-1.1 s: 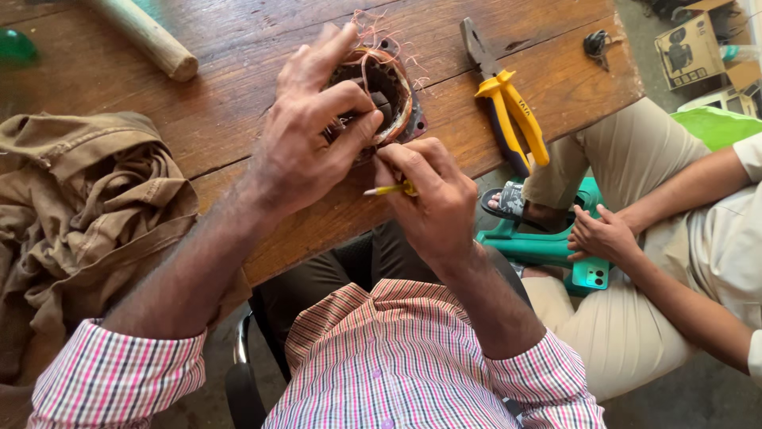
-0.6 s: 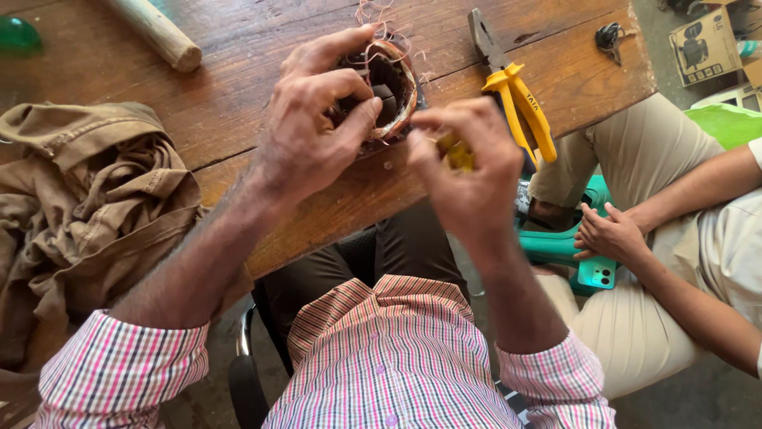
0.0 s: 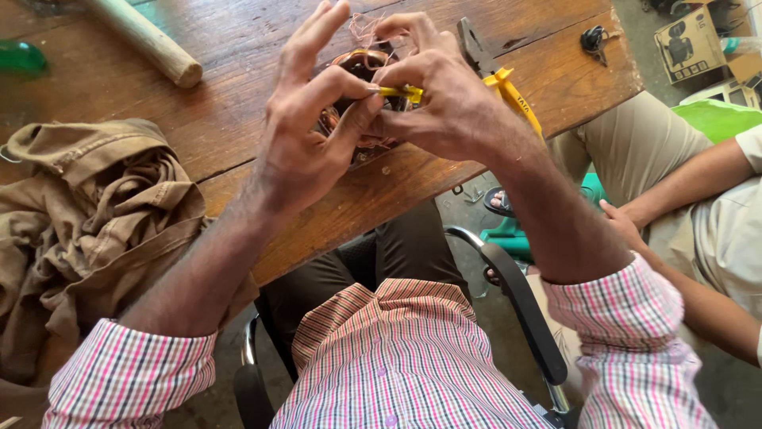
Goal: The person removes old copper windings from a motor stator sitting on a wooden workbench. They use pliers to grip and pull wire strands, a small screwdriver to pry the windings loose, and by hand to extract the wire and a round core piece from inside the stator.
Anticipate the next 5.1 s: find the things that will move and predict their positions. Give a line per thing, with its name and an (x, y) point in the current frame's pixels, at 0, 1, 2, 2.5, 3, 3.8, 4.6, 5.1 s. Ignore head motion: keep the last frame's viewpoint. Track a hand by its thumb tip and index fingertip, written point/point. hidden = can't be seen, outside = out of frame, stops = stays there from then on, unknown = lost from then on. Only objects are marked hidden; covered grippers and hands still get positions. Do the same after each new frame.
small yellow screwdriver: (407, 93) (392, 88) (379, 98) (443, 138) (386, 192) (401, 123) (409, 127) (401, 132)
motor stator with copper windings: (363, 101) (359, 107) (360, 115) (367, 113) (360, 115) (364, 116) (362, 114) (352, 113)
tangle of loose copper wire: (367, 33) hidden hidden (408, 75) (404, 97) hidden hidden hidden
left hand: (377, 100)/(366, 96) (367, 85)/(364, 86) (361, 82)/(360, 87) (378, 85)/(374, 70) (404, 50)/(363, 46) (374, 23)/outside (369, 120)/(355, 109) (361, 120)/(344, 87)
right hand: (369, 129)/(368, 99) (368, 99)/(367, 94) (362, 104)/(357, 95) (393, 114)/(380, 127) (429, 123)/(401, 152) outside/(381, 26) outside/(353, 40) (359, 7)/(345, 45)

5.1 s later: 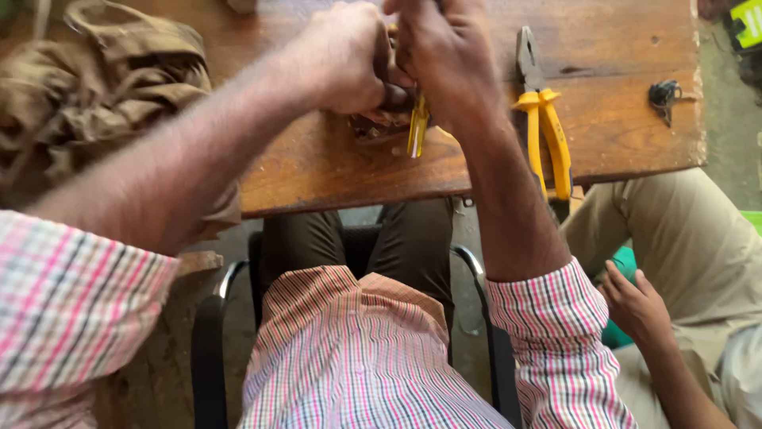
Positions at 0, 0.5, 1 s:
small yellow screwdriver: (419, 119) (513, 227) (402, 316)
tangle of loose copper wire: hidden (526, 94) (460, 138)
left hand: (389, 101)/(385, 64) (397, 97)/(359, 73) (360, 156)/(371, 81)
right hand: outside/(390, 16) (609, 129)/(569, 104) (415, 306)/(405, 294)

